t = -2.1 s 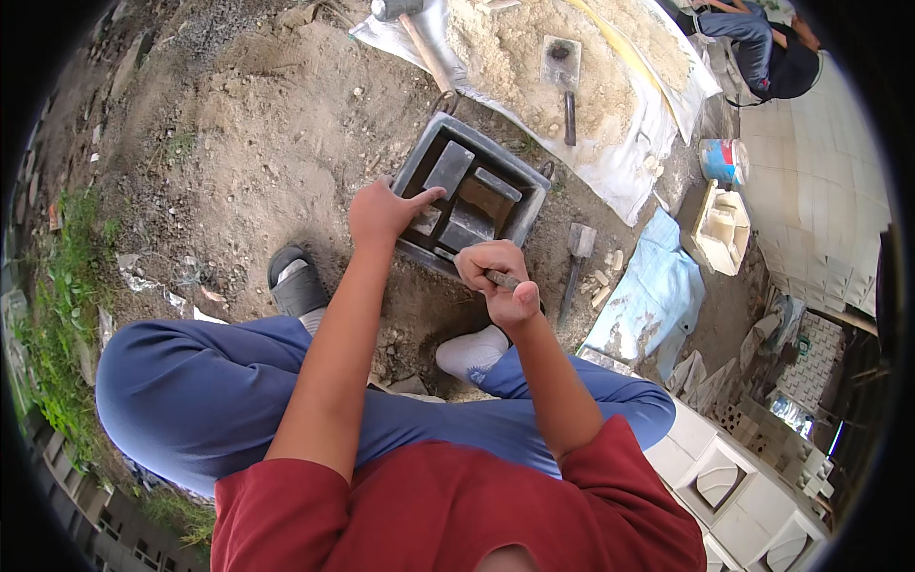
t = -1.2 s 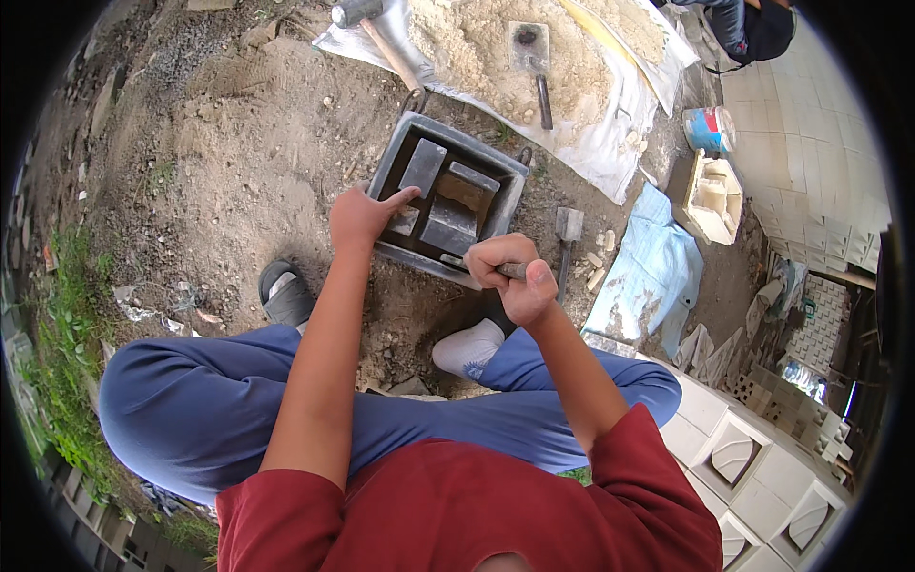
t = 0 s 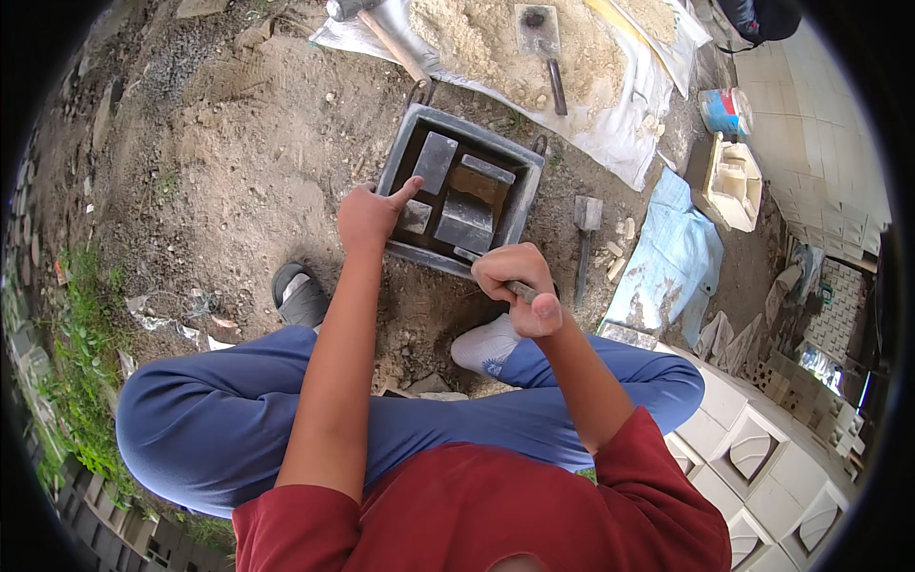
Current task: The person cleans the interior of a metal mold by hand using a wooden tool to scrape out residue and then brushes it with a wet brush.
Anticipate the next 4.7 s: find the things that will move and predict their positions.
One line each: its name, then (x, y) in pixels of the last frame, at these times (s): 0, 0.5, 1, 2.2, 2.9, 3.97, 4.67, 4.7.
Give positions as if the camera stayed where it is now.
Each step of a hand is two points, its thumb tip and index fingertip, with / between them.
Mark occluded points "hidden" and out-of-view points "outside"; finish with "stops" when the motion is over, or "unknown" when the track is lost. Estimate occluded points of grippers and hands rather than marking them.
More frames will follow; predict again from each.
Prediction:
long-handled flat-headed scraping tool: (506, 282) (501, 275) (478, 250) (535, 263) (517, 287) (590, 277) (569, 268) (567, 266)
left hand: (421, 187)/(379, 209) (417, 186)/(375, 211) (421, 184)/(382, 212) (413, 171)/(377, 205) (405, 175)/(367, 204) (406, 173)/(366, 190) (443, 222)/(403, 140) (443, 223)/(402, 140)
right hand: (561, 307)/(524, 296) (549, 286)/(515, 280) (503, 250)/(492, 262) (612, 263)/(542, 269) (566, 306)/(523, 294) (718, 315)/(633, 296) (614, 250)/(573, 269) (614, 251)/(571, 269)

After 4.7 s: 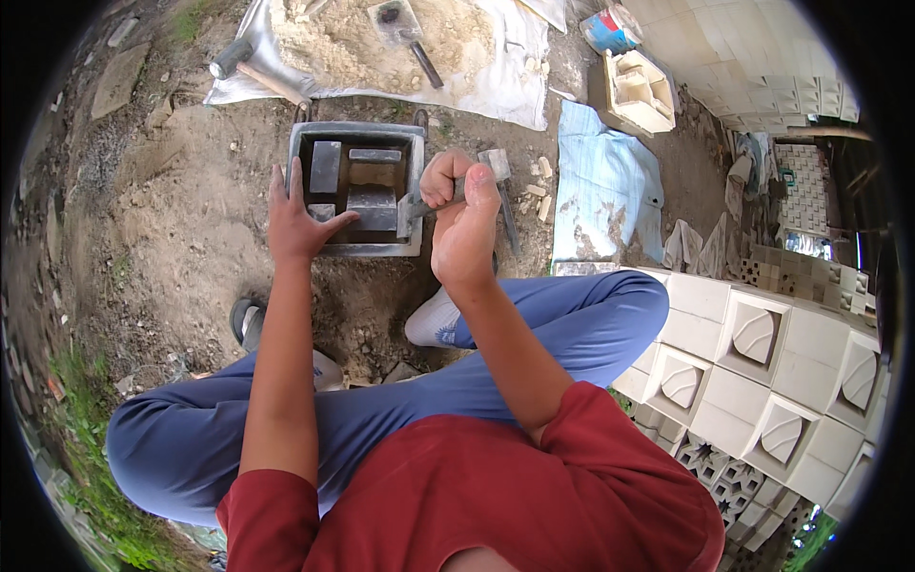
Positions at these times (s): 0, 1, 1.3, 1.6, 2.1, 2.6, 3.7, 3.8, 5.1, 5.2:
long-handled flat-headed scraping tool: (440, 194) (445, 191) (448, 173) (446, 155) (433, 127) (429, 124) (432, 139) (424, 146) (432, 157) (436, 167)
right hand: (476, 163)/(449, 197) (453, 166)/(448, 206) (491, 138)/(461, 183) (484, 110)/(457, 159) (480, 64)/(458, 115) (472, 63)/(451, 111) (478, 63)/(462, 114) (460, 75)/(448, 125) (464, 95)/(454, 140) (454, 110)/(445, 156)

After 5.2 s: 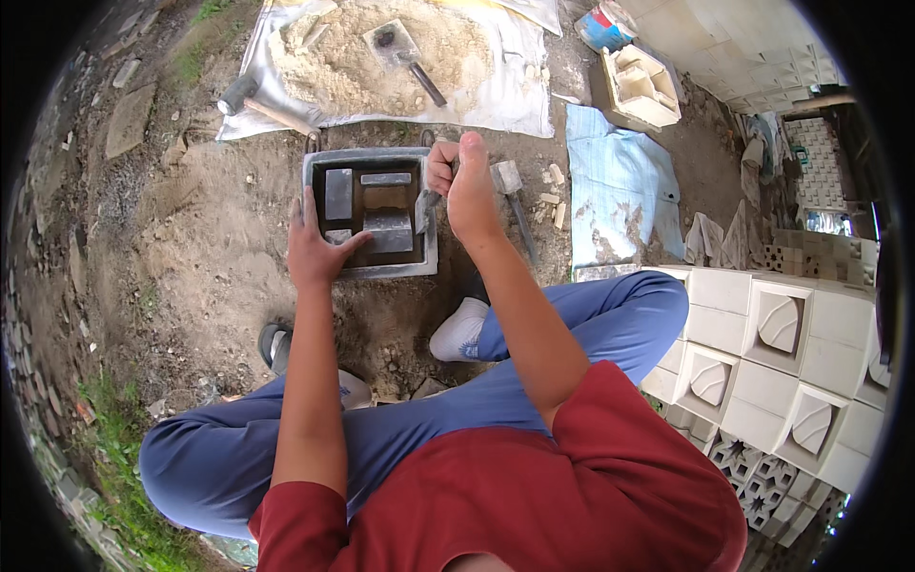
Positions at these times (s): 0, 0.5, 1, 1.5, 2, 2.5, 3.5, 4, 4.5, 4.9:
long-handled flat-headed scraping tool: (439, 187) (450, 209) (441, 223) (462, 203) (372, 160) (349, 160) (360, 148) (349, 168) (360, 180) (360, 177)
left hand: (368, 237)/(305, 187) (367, 238)/(307, 190) (370, 235)/(307, 186) (369, 227)/(310, 185) (342, 209)/(309, 227) (342, 209)/(313, 237) (342, 211)/(314, 239) (341, 212)/(319, 244) (338, 212)/(321, 241) (314, 215)/(319, 241)
right hand: (449, 131)/(447, 176) (468, 175)/(453, 217) (453, 184)/(442, 228) (540, 158)/(491, 198) (434, 90)/(400, 149) (363, 113)/(372, 152) (345, 101)/(359, 139) (338, 126)/(359, 162) (341, 145)/(354, 185) (352, 130)/(362, 172)

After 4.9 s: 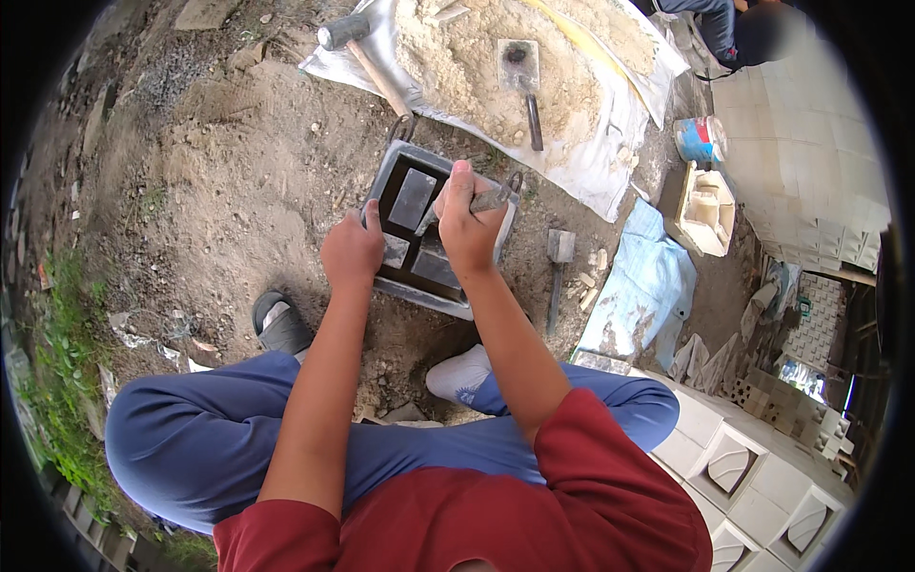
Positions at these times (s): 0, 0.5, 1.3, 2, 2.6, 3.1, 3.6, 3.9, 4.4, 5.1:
long-handled flat-headed scraping tool: (460, 209) (458, 200) (439, 229) (404, 220) (418, 224) (434, 238) (423, 234) (424, 229) (462, 175) (430, 165)
left hand: (371, 203)/(360, 229) (364, 213)/(360, 236) (339, 216)/(346, 232) (344, 217)/(354, 235) (342, 217)/(352, 236) (344, 221)/(352, 239) (344, 228)/(352, 247) (349, 217)/(357, 236) stops
right hand: (475, 155)/(464, 204) (455, 154)/(450, 199) (466, 230)/(488, 240) (419, 211)/(444, 226) (402, 227)/(425, 237) (409, 247)/(428, 255) (389, 236)/(411, 248) (404, 217)/(432, 236) (514, 113)/(495, 169) (444, 111)/(434, 167)

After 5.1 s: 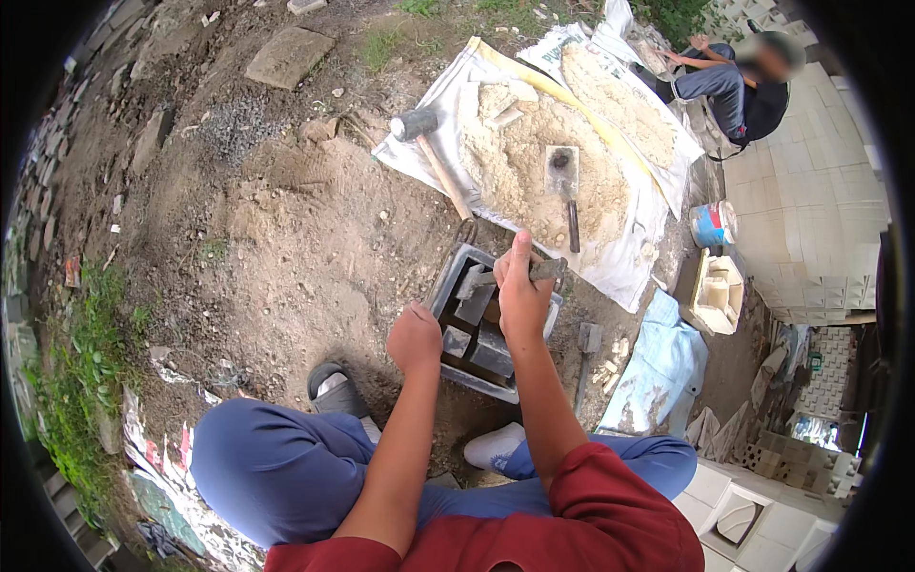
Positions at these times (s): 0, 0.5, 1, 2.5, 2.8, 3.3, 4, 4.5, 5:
long-handled flat-headed scraping tool: (510, 276) (497, 282) (504, 277) (498, 282) (508, 280) (502, 283) (496, 303) (489, 307) (490, 325)
left hand: (418, 303)/(421, 320) (415, 302)/(417, 321) (414, 301)/(414, 320) (420, 301)/(420, 319) (421, 301)/(421, 319) (410, 300)/(412, 322) (408, 298)/(411, 314) (397, 302)/(405, 308) (382, 307)/(403, 300)
right hand: (526, 232)/(512, 277) (480, 266)/(487, 290) (480, 259)/(497, 284) (486, 259)/(502, 286) (484, 259)/(498, 285) (471, 263)/(482, 285) (469, 285)/(468, 305) (459, 289)/(468, 312) (457, 310)/(467, 329)

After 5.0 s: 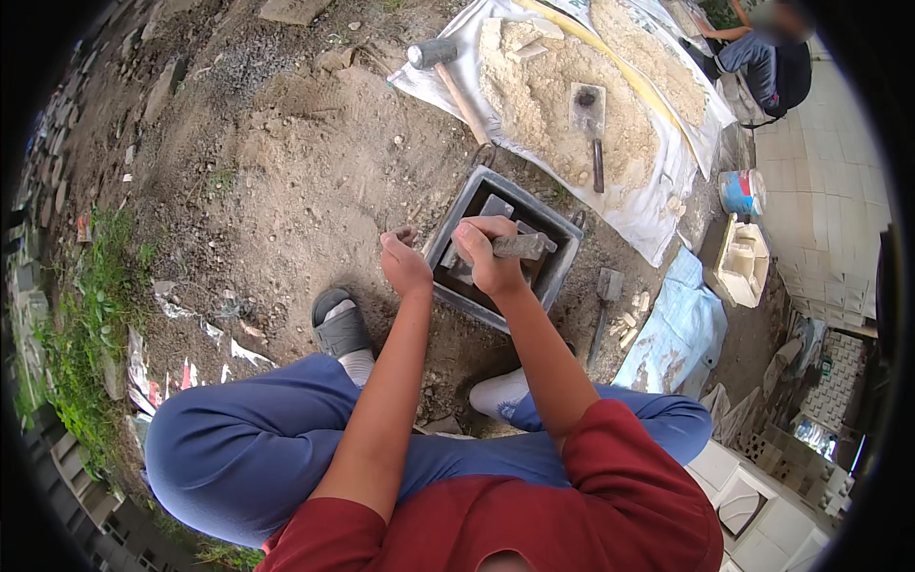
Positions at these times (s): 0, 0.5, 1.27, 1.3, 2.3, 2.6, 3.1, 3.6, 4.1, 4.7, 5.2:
long-handled flat-headed scraping tool: (495, 247) (476, 234) (472, 262) (471, 259) (566, 233) (675, 318) (706, 349) (690, 337) (670, 327) (656, 263) (602, 194)
left hand: (387, 236)/(410, 231) (374, 237)/(402, 226) (378, 235)/(408, 223) (377, 235)/(406, 224) (386, 219)/(405, 211) (467, 264)/(463, 230) (498, 280)/(494, 245) (515, 266)/(480, 226) (512, 274)/(484, 245) (474, 214)/(433, 179) (490, 236)/(445, 194)
right hand: (459, 228)/(471, 252) (440, 214)/(457, 241) (438, 253)/(444, 265) (436, 252)/(442, 264) (563, 191)/(568, 243) (700, 282)/(669, 316) (736, 312)/(707, 340) (708, 297)/(686, 324) (693, 294)/(668, 325) (697, 209)/(674, 261) (616, 157)/(603, 200)

